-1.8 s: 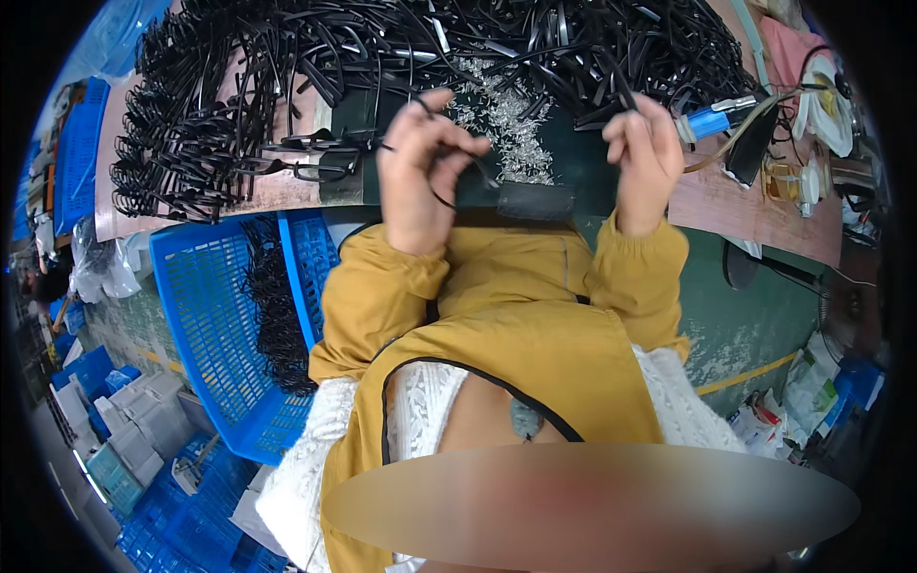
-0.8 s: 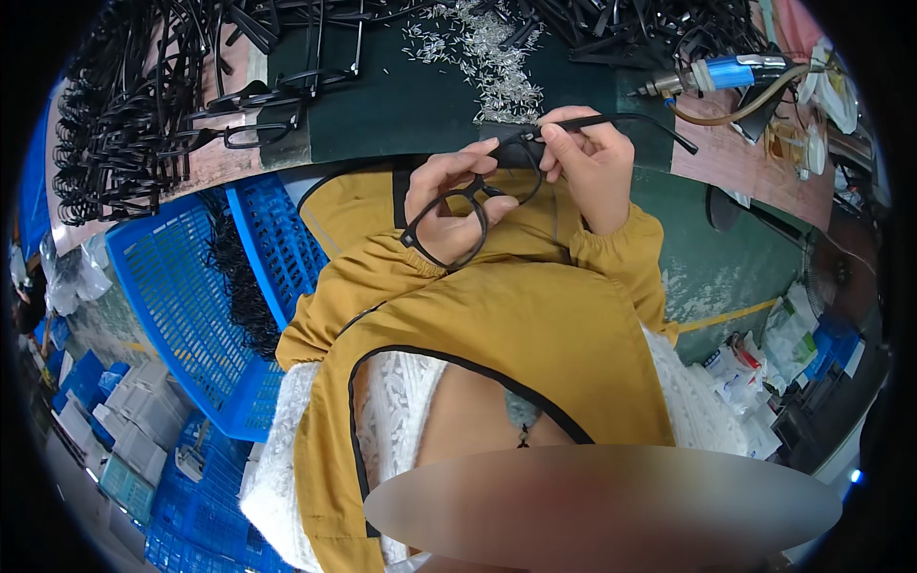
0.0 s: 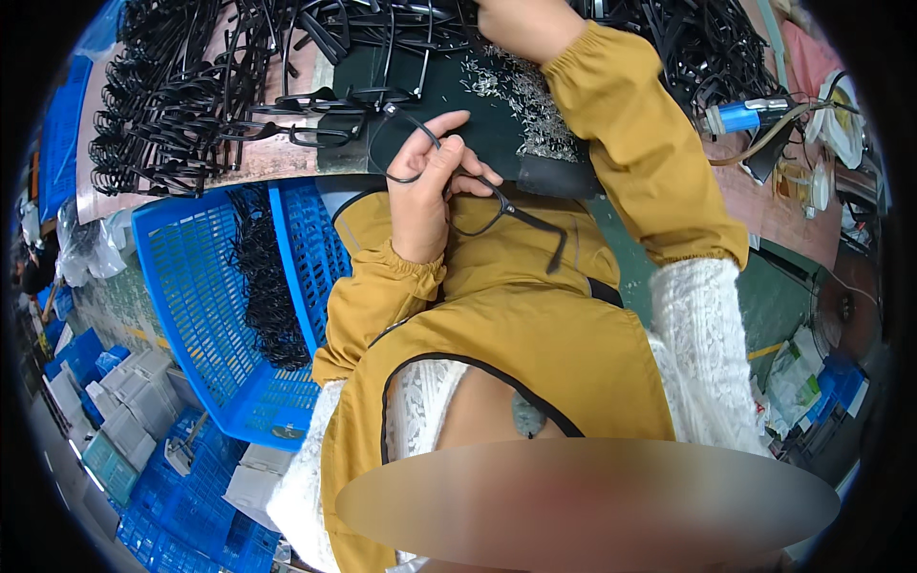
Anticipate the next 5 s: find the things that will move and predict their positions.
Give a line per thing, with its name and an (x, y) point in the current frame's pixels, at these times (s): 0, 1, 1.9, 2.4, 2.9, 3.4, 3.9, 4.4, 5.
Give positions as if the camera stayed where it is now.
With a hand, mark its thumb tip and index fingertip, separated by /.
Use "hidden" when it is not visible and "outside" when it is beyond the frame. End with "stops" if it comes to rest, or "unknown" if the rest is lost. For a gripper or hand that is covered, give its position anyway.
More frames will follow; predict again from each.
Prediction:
black eyeglass front: (447, 169) (531, 240) (504, 216) (547, 247) (547, 250) (543, 250) (536, 255) (529, 236) (493, 176)
black eyeglass temple arm: (547, 229) (547, 238) (514, 218) (538, 252) (531, 254) (525, 252) (505, 231) (500, 207) (543, 153)
black eyeglass temple arm: hidden (591, 132) (490, 111) (513, 128) (513, 128) (507, 133) (526, 123) (563, 114) (641, 175)
blue and black power screwdriver: (745, 116) (745, 116) (705, 119) (695, 119) (696, 127) (680, 163) (688, 129) (706, 124) (706, 124)
left hand: (453, 136)/(466, 116) (545, 203)/(570, 209) (513, 173)/(539, 157) (557, 206)/(570, 209) (564, 211)/(573, 210) (561, 205)/(572, 208) (547, 209)/(567, 214) (533, 188)/(557, 187) (502, 148)/(483, 126)
right hand: outside (568, 153)/(567, 147) (755, 91)/(719, 63) (727, 80)/(704, 64) (739, 100)/(713, 67) (690, 157)/(672, 124) (720, 102)/(698, 85) (642, 166)/(657, 162) (600, 175)/(600, 168)

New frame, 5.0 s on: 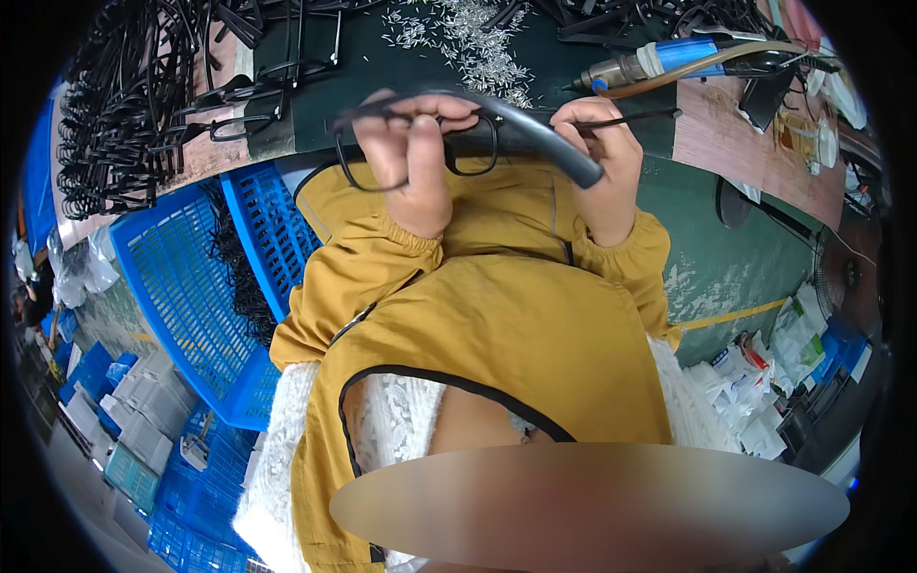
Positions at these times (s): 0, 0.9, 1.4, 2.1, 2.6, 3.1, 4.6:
black eyeglass front: (423, 138) (451, 177) (497, 216) (486, 213) (472, 216) (455, 181) (168, 327)
black eyeglass temple arm: (480, 103) (520, 262) (558, 312) (541, 316) (537, 313) (516, 298) (113, 225)
black eyeglass temple arm: (609, 120) (602, 118) (577, 171) (574, 187) (566, 189) (585, 183) (209, 209)
blue and black power screwdriver: (683, 59) (683, 59) (687, 59) (638, 52) (621, 39) (651, 33) (701, 42)
left hand: (428, 105)/(406, 83) (484, 181)/(451, 148) (491, 192)/(513, 164) (495, 198)/(511, 168) (489, 198)/(508, 179) (489, 165)/(498, 147) (176, 290)/(153, 288)
right hand: (559, 122)/(557, 115) (529, 115)/(524, 103) (693, 61)/(687, 42) (632, 33)/outside (604, 25)/(579, 7) outside (690, 22)/(680, 7)

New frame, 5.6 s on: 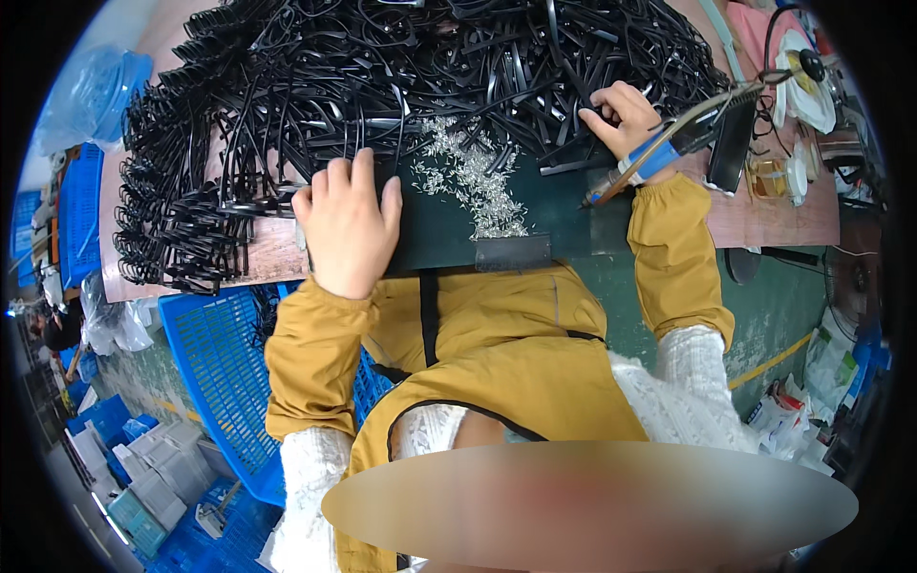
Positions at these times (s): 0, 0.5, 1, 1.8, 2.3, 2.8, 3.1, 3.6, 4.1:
black eyeglass front: hidden hidden (439, 205) (472, 294) (431, 265) (433, 263) (426, 264) (497, 310) (494, 307)
black eyeglass temple arm: hidden hidden (583, 255) (584, 215) (556, 232) (536, 313) (528, 311) (525, 310) (507, 303)
black eyeglass temple arm: hidden hidden hidden hidden hidden hidden (472, 138) (573, 209) (529, 203)
left hand: (391, 179)/(365, 154) outside (453, 197)/(445, 160) (506, 308)/(468, 271) (449, 260)/(426, 230) (444, 253)/(448, 221) (428, 242)/(443, 220) (502, 271)/(533, 274) (502, 275)/(530, 278)
right hand: (593, 106)/(599, 94) (702, 165)/(701, 142) (568, 247)/(564, 249) (536, 227)/(535, 222) (522, 251)/(507, 230) (397, 69)/(424, 69) (478, 151)/(506, 149) (526, 230)/(527, 219) (509, 228)/(512, 220)

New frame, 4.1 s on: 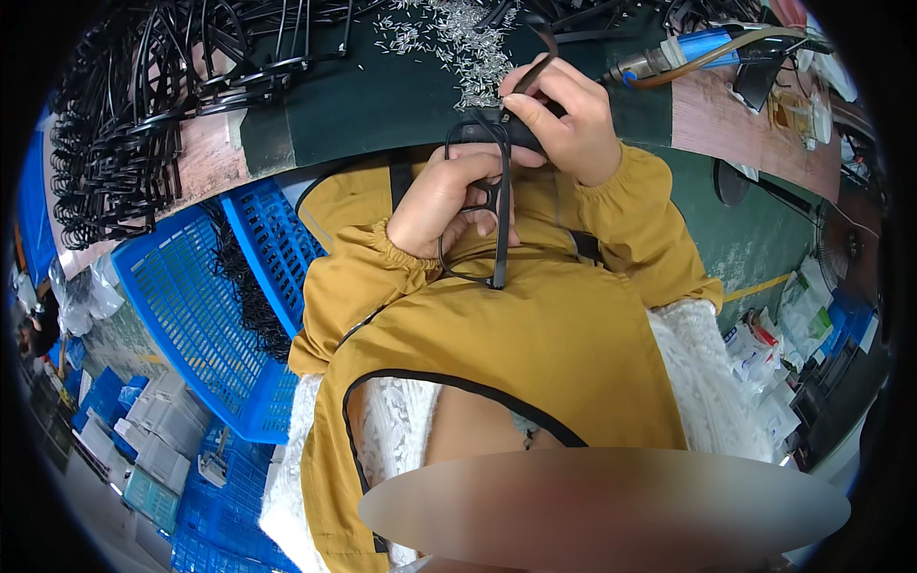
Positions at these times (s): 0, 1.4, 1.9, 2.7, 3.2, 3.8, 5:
blue and black power screwdriver: (705, 49) (672, 55) (640, 91) (692, 47) stops
black eyeglass front: (487, 198) (507, 211) (501, 215) (490, 216) (492, 216) (475, 193) (467, 174)
black eyeglass temple arm: (504, 193) (492, 226) (482, 225) (501, 188) (502, 191) (488, 151) (550, 211)
black eyeglass temple arm: (536, 69) (446, 80) (442, 88) (516, 61) (524, 64) (488, 52) (617, 118)
left hand: (498, 158)/(532, 163) (519, 162)/(525, 163) (516, 161)/(532, 160) (503, 156)/(527, 153) (501, 163)/(528, 157) (477, 136)/(502, 120) (510, 184)/(464, 146)
right hand: (508, 97)/(512, 89) (735, 35)/outside (702, 103)/(626, 61) (510, 111)/(505, 84) (509, 103)/(509, 96) (483, 178)/(500, 159) (550, 116)/(551, 111)

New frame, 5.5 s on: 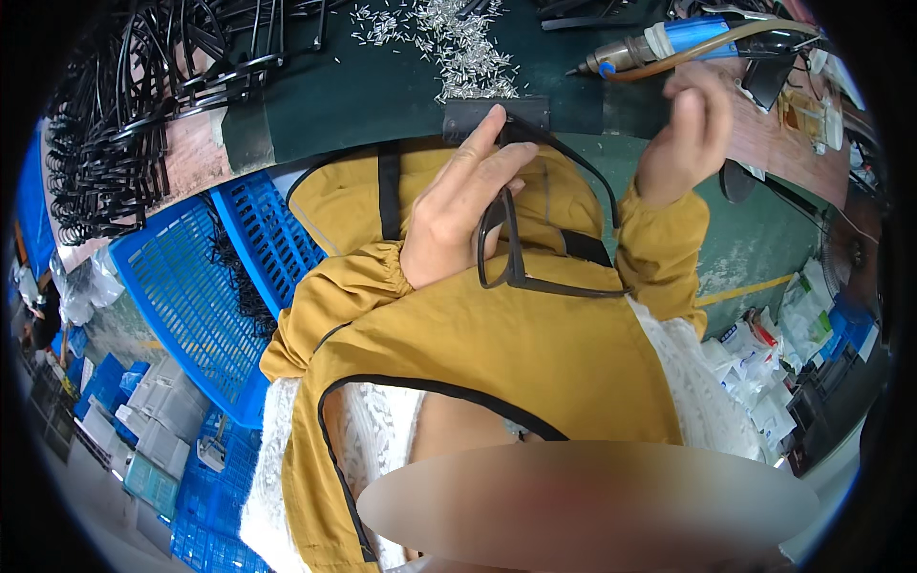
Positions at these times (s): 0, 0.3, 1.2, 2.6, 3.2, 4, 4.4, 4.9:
blue and black power screwdriver: (696, 39) (671, 31) (606, 43) (626, 84) (706, 42) stops
black eyeglass front: (504, 203) (488, 207) (471, 210) (484, 215) (169, 301) hidden hidden hidden
black eyeglass temple arm: (566, 289) (552, 297) (536, 297) (352, 248) hidden hidden hidden hidden
black eyeglass temple arm: (580, 160) (571, 164) (559, 169) (418, 101) hidden hidden hidden hidden
small bunch of black eyeglasses: (222, 82) (222, 82) (222, 82) (222, 82) (222, 82) (222, 82) (222, 82) (229, 133)
left hand: (489, 188)/(524, 146) (481, 185)/(516, 152) (476, 179)/(506, 159) (497, 170)/(520, 158) (144, 270)/(120, 258) (157, 161)/(121, 127) (157, 180)/(134, 180) (299, 109)/(246, 95)
right hand: (670, 82)/(680, 55) outside outside/(590, 8) (656, 85)/(622, 63) (718, 12)/(701, 6) (710, 13)/(700, 3) stops

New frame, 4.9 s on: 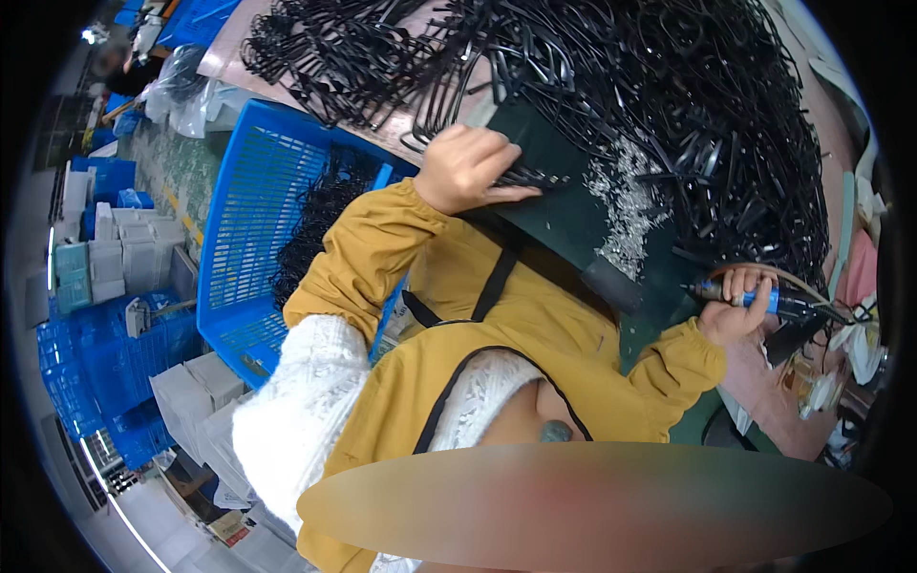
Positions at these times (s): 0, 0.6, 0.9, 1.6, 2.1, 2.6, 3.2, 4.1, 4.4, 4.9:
small bunch of black eyeglasses: (480, 155) (435, 13) hidden hidden hidden hidden hidden hidden hidden hidden
large stack of black eyeglasses: (330, 69) (330, 69) (330, 69) (330, 69) (330, 69) (379, 81) (333, 80) (322, 85) (338, 85) (343, 81)
left hand: (527, 186)/(517, 150) outside outside (422, 266)/(466, 177) (263, 71)/(242, 78) (316, 119)/(307, 110) (251, 110)/(268, 90) (265, 109)/(268, 92) (288, 96)/(287, 88) (302, 103)/(300, 94)
right hand: (770, 283)/(768, 276) (768, 273)/(768, 266) (769, 275)/(769, 268) (767, 278)/(768, 270) (582, 123)/(594, 83) (412, 62)/(424, 36) (356, 31)/(381, 39) (376, 47)/(391, 30) (383, 51)/(400, 39) (388, 71)/(397, 35)

